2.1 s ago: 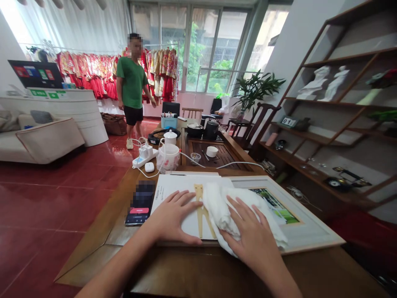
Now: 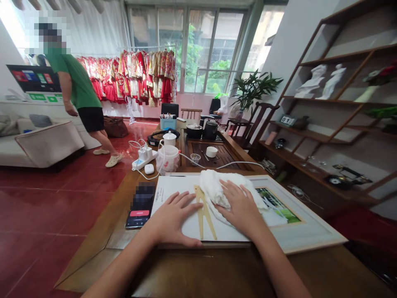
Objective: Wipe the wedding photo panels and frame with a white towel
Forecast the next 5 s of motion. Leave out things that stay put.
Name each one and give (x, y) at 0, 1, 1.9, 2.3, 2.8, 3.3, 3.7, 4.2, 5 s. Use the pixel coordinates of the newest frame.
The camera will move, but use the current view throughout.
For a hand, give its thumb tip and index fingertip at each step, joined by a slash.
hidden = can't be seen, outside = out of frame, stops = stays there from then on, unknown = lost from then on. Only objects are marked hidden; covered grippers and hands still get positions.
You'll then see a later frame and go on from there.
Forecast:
white towel: (230, 194) (237, 207) (239, 212) (230, 195) (234, 202) (239, 210) (234, 197) (239, 205) (239, 208)
left hand: (202, 252)/(205, 205) (191, 211)/(192, 193) stops
right hand: (217, 203)/(217, 187) (224, 218)/(222, 198) (226, 224)/(224, 203) (218, 205)/(218, 189) (222, 211)/(222, 193) (225, 222)/(225, 201) (221, 208)/(221, 190) (224, 214)/(223, 195) (224, 217)/(223, 198)

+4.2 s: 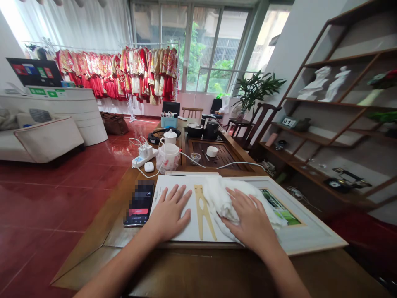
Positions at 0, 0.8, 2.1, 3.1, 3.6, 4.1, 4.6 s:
white towel: (239, 206) (240, 209) (242, 218) (233, 197) (238, 216) (239, 215) (232, 196)
right hand: (224, 215)/(223, 195) (224, 218)/(224, 198) (228, 230)/(226, 208) (220, 208)/(219, 192) (227, 227)/(223, 205) (225, 223)/(221, 202) (218, 205)/(218, 189)

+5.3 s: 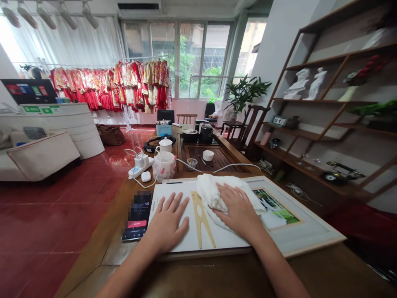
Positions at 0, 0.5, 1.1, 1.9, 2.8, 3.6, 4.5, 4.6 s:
white towel: (228, 199) (238, 221) (240, 222) (221, 218) (225, 223) (227, 225) (227, 213) (223, 204)
right hand: (216, 208)/(215, 192) (226, 233)/(222, 210) (228, 234)/(222, 212) (215, 228)/(207, 208) (216, 236)/(207, 216) (218, 240)/(208, 217) (220, 224)/(213, 207) (217, 215)/(211, 200)

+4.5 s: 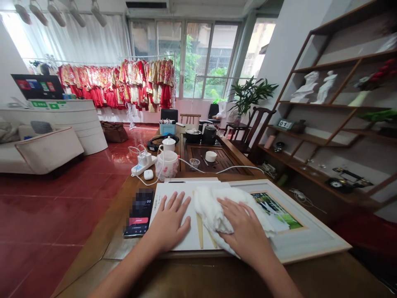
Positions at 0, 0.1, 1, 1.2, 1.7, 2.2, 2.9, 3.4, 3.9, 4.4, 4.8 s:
white towel: (230, 215) (226, 206) (229, 197) (237, 211) (232, 201) (244, 226) (244, 223) (231, 200) (242, 221) (234, 209) (251, 225)
right hand: (222, 226)/(215, 209) (219, 216)/(214, 201) (217, 207)/(215, 190) (224, 224)/(218, 206) (220, 211)/(217, 195) (231, 239)/(226, 216) (228, 234)/(226, 214) (218, 206)/(218, 192) (228, 233)/(226, 213) (222, 220)/(219, 203) (250, 240)/(241, 215)

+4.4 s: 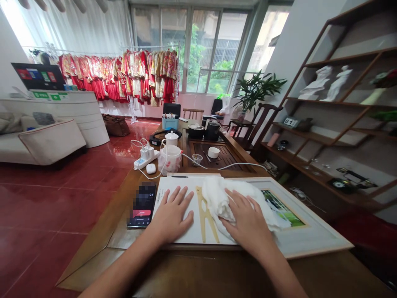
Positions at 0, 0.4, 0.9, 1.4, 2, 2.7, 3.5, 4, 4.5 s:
white towel: (239, 205) (256, 221) (284, 215) (301, 224) stops
dark wedding photo panel with white back: (203, 210) (203, 210) (203, 210) (203, 210) (207, 210) (205, 210) (210, 206) (214, 205) (273, 190)
right hand: (225, 215)/(222, 199) (253, 236)/(246, 211) (272, 220)/(269, 204) (216, 235)/(213, 201) (199, 242)/(195, 212) (202, 239)/(195, 213) (215, 224)/(201, 209) (223, 228)/(208, 211) (240, 209)/(245, 188)

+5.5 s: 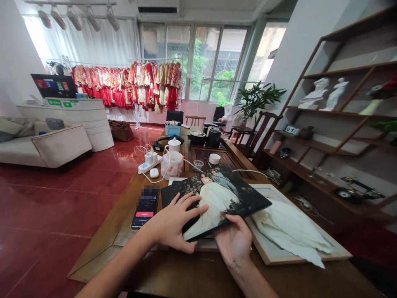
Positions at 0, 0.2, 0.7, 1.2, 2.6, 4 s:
dark wedding photo panel with white back: (215, 201) (215, 205) (215, 204) (213, 203) (208, 207) (208, 207)
left hand: (193, 249)/(210, 207) (191, 251)/(212, 212) (185, 240)/(212, 210) (190, 233)/(209, 210) (186, 239)/(209, 213) (194, 254)/(211, 219)
right hand: (228, 212)/(215, 194) (228, 217)/(215, 197) (225, 218)/(211, 198) (223, 217)/(213, 209) (222, 241)/(211, 208) (251, 221)/(244, 197)

